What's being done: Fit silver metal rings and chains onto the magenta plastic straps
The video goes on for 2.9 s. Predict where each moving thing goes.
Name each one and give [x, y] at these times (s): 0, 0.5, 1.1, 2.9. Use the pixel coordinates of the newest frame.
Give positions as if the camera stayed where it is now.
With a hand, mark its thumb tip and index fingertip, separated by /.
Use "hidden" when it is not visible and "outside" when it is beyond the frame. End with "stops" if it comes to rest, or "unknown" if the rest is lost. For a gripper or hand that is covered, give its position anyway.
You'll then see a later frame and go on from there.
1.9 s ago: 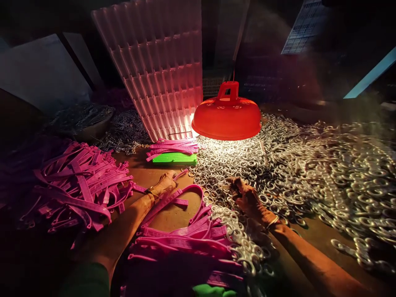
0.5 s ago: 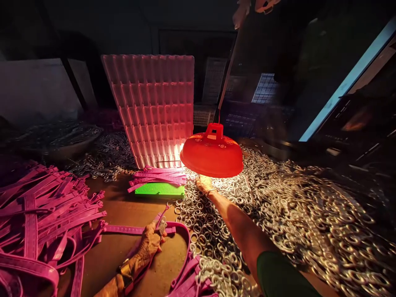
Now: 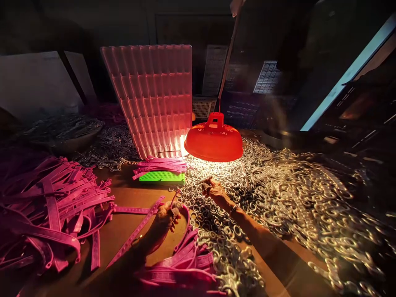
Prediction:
magenta plastic strap: [173, 200] [180, 204] [177, 210] [186, 218]
silver metal ring: [205, 185] [191, 207] [192, 210] [192, 205]
left hand: [183, 203]/[181, 209] [191, 209]/[184, 216] [187, 211]/[186, 215] [187, 205]/[179, 212]
right hand: [202, 184]/[201, 185] [192, 212]/[189, 210] [194, 208]/[194, 208] [194, 199]/[195, 206]

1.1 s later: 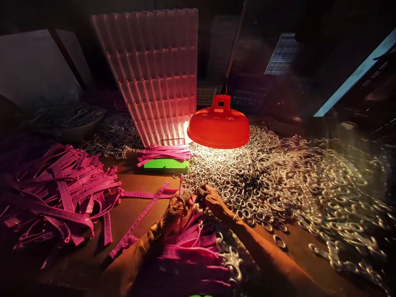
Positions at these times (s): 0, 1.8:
magenta plastic strap: [181, 195] [191, 202]
right hand: [198, 193]/[198, 193] [198, 185]/[199, 191]

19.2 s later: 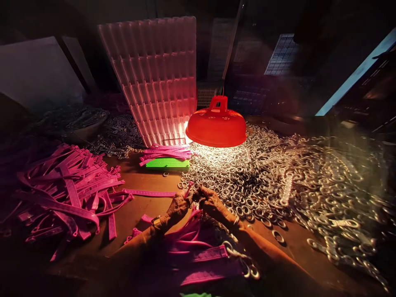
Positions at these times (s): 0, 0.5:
magenta plastic strap: [189, 191] [182, 196]
silver metal ring: [196, 193] [187, 198]

